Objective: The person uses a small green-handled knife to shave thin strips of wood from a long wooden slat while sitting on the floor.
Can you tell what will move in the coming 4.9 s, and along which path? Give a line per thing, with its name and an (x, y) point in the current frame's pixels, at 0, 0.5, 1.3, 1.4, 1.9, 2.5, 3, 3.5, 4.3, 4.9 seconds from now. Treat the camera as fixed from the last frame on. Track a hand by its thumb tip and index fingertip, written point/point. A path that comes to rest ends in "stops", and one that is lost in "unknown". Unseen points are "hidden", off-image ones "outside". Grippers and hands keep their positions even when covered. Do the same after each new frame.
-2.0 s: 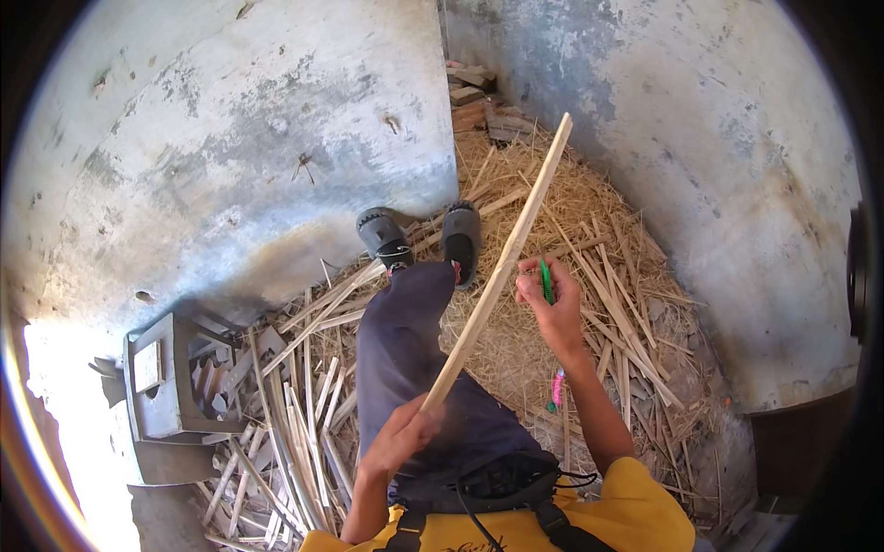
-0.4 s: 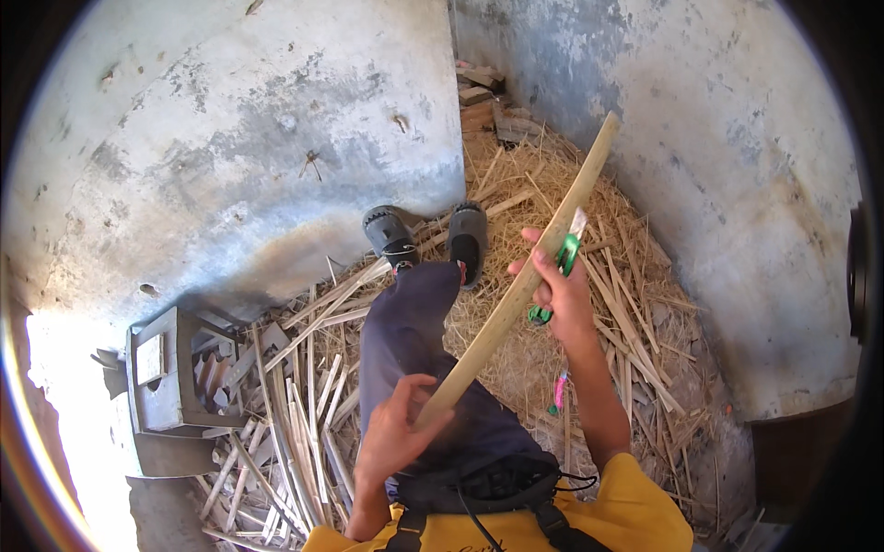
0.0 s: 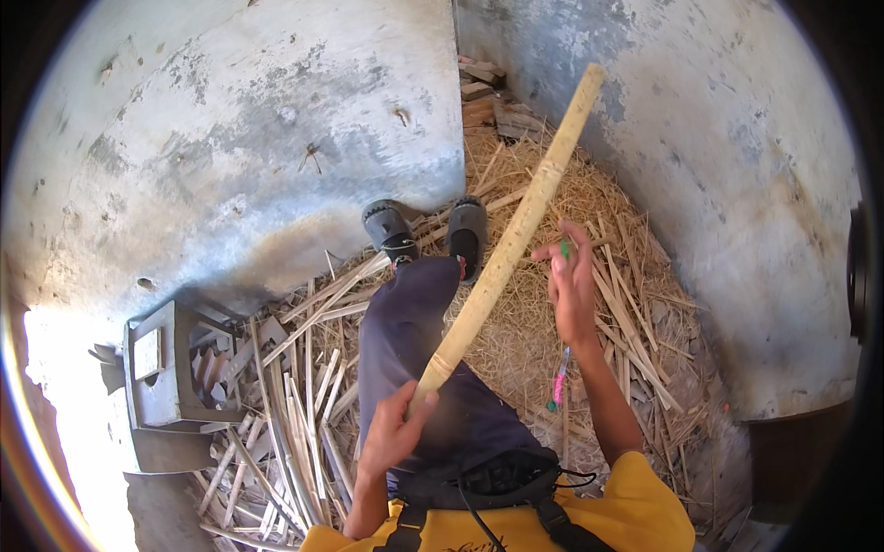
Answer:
long bamboo slat: (515, 241) (507, 210) (501, 210) (494, 212) (511, 241) (487, 211) (520, 231) (496, 244) (466, 258) (478, 201)
green-handled utility knife: (565, 257) (483, 359) (479, 368) (477, 362) (584, 236) (486, 342) (526, 287) (548, 209) (576, 240) (469, 355)
left hand: (433, 394)/(426, 403) (441, 386)/(434, 393) (445, 389)/(429, 395) (444, 387)/(428, 395) (438, 407)/(427, 414) (433, 387)/(424, 401) (439, 407)/(424, 414) (426, 409)/(416, 424) (401, 413)/(400, 436) (426, 376)/(430, 399)
right hand: (558, 251)/(552, 228) (468, 372)/(478, 349) (467, 379)/(475, 357) (467, 373)/(474, 350) (569, 237)/(566, 239) (473, 357)/(482, 336) (511, 296)/(523, 283) (538, 212)/(542, 209) (573, 202)/(562, 212) (460, 366)/(468, 344)

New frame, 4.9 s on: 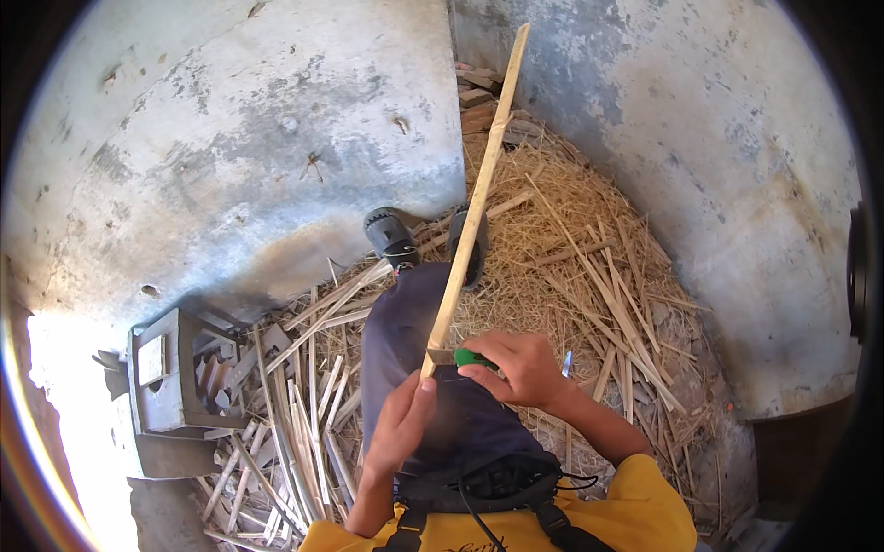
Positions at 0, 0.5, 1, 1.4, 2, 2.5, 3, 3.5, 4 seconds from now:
long bamboo slat: (478, 207) (492, 209) (490, 208) (499, 235) (488, 223) (491, 232) (487, 227) (475, 223) (464, 224)
green-handled utility knife: (470, 357) (462, 369) (464, 361) (532, 295) (473, 358) (495, 345) (463, 370) (458, 351) (459, 333)
left hand: (428, 379)/(432, 402) (441, 385)/(435, 391) (441, 382)/(435, 389) (437, 401)/(433, 412) (439, 398)/(431, 404) (429, 407)/(429, 425) (424, 398)/(430, 425) (417, 399)/(421, 418) (413, 398)/(416, 413)
right hand: (461, 369)/(469, 348) (455, 381)/(464, 360) (463, 363)/(475, 344) (523, 304)/(527, 293) (467, 369)/(476, 349) (489, 351)/(495, 336) (458, 383)/(467, 365) (453, 364)/(464, 345) (450, 346)/(463, 330)

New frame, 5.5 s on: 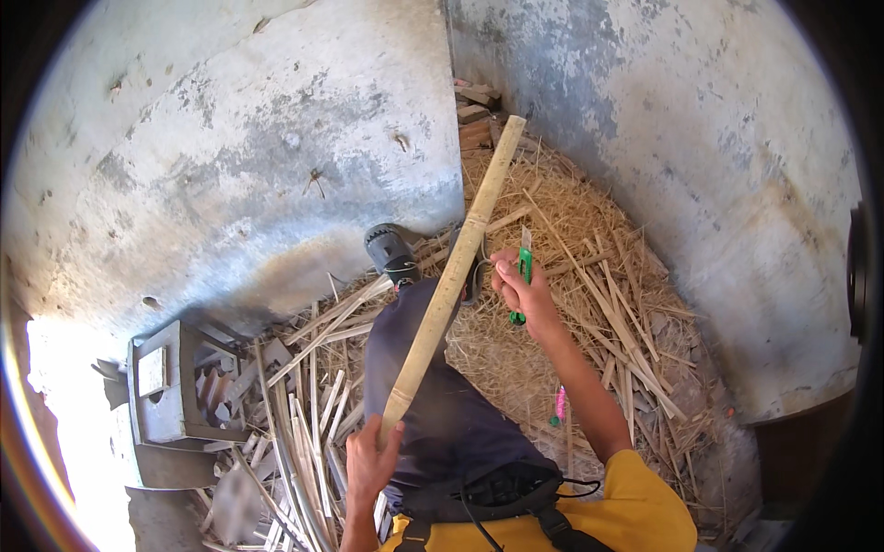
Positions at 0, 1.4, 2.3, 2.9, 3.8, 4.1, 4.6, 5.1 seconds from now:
long bamboo slat: (456, 272) (498, 273) (518, 289) (522, 289) (386, 266) (427, 248) (480, 231) (485, 221)
green-handled utility knife: (524, 276) (549, 287) (571, 274) (570, 275) (555, 307) (525, 296) (478, 341) (466, 360)
left hand: (400, 423)/(388, 436) (440, 404)/(425, 400) (443, 416)/(435, 421) (447, 413)/(439, 425) (364, 403)/(379, 423) (385, 410)/(397, 431) (413, 396)/(427, 420) (427, 389)/(439, 404)
right hand: (498, 264)/(489, 261) (526, 283)/(532, 299) (542, 270)/(569, 280) (552, 270)/(568, 271) (544, 306)/(553, 278) (512, 311)/(519, 278) (474, 352)/(478, 326) (464, 373)/(468, 351)

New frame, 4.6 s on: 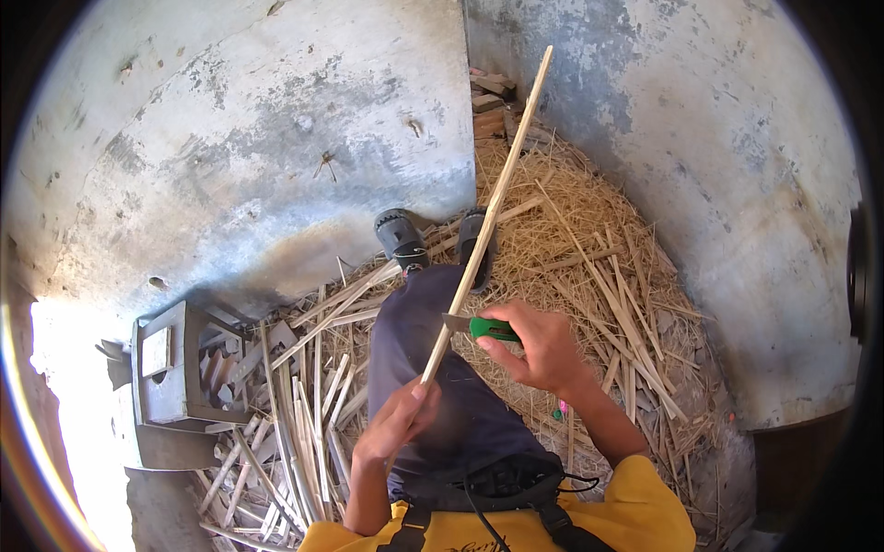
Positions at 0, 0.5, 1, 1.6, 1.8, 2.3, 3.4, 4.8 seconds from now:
long bamboo slat: (492, 218) (497, 208) (499, 231) (496, 241) (508, 255) (496, 260) (493, 275) (519, 266)
green-handled utility knife: (486, 328) (473, 348) (477, 341) (489, 325) (531, 267) (491, 329) (560, 277) (556, 304)
left hand: (418, 382)/(430, 407) (432, 376)/(444, 391) (428, 374)/(442, 409) (432, 378)/(442, 412) (436, 396)/(441, 426) (424, 399)/(432, 429) (420, 415)/(418, 444) (453, 366)/(473, 383)
right hand: (481, 339)/(486, 313) (470, 361)/(475, 338) (475, 356)/(475, 334) (488, 338)/(491, 315) (527, 282)/(534, 266) (493, 339)/(494, 322) (542, 280)/(554, 253) (520, 310)/(523, 284)

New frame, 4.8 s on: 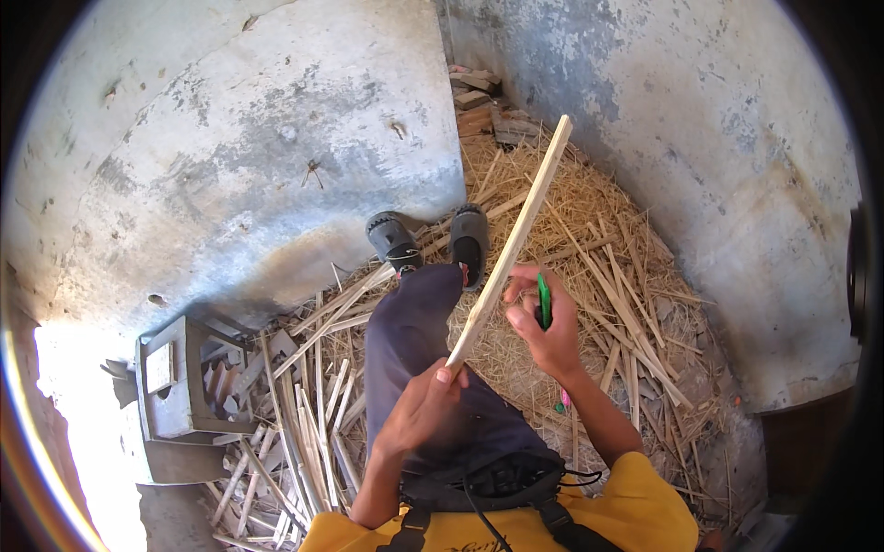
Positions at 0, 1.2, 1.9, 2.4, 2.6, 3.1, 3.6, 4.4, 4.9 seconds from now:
long bamboo slat: (506, 262) (490, 266) (482, 275) (472, 276) (472, 274) (469, 275) (465, 274) (482, 273) (485, 280)
green-handled utility knife: (544, 298) (487, 336) (483, 328) (476, 333) (477, 333) (474, 330) (479, 321) (481, 331) (484, 336)
left hand: (443, 365)/(466, 381) (445, 364)/(445, 371) (438, 371)/(435, 374) (430, 372)/(430, 383) (426, 372)/(432, 391) (432, 371)/(428, 376) (433, 361)/(423, 366) (442, 364)/(436, 375) (440, 369)/(438, 380)
right hand: (508, 307)/(511, 280) (486, 348)/(481, 319) (483, 339)/(482, 307) (471, 343)/(473, 323) (471, 344)/(468, 331) (468, 343)/(477, 322) (464, 336)/(484, 318) (476, 344)/(480, 324) (480, 348)/(484, 333)

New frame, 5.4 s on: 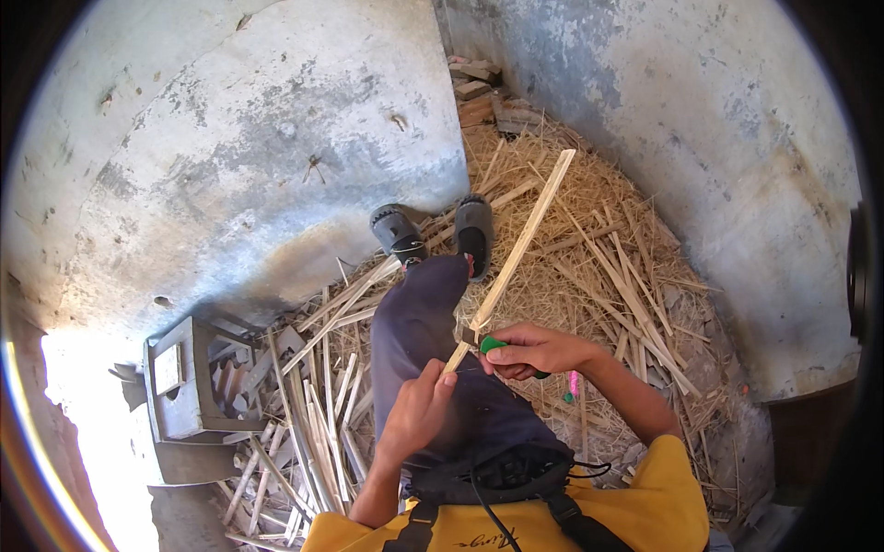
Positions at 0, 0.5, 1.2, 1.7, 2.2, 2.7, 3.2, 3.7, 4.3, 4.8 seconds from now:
long bamboo slat: (506, 276) (515, 297) (415, 290) (501, 280) (505, 277) (480, 285) (500, 284) (508, 288) (480, 288) (500, 286)
green-handled utility knife: (495, 346) (500, 357) (615, 279) (489, 355) (491, 352) (557, 297) (493, 349) (503, 347) (526, 319) (492, 347)
left hand: (450, 373)/(443, 380) (441, 393)/(435, 385) (375, 383)/(378, 392) (431, 377)/(436, 395) (440, 398)/(432, 382) (429, 390)/(420, 392) (443, 389)/(435, 388) (445, 393)/(437, 392) (421, 389)/(423, 403) (435, 390)/(440, 405)
right hand: (487, 356)/(494, 372) (491, 360)/(507, 383) (604, 246)/(601, 277) (485, 354)/(497, 383) (485, 349)/(503, 376) (549, 269)/(562, 306) (486, 345)/(508, 370) (495, 343)/(520, 369) (521, 302)/(539, 332) (486, 344)/(511, 368)

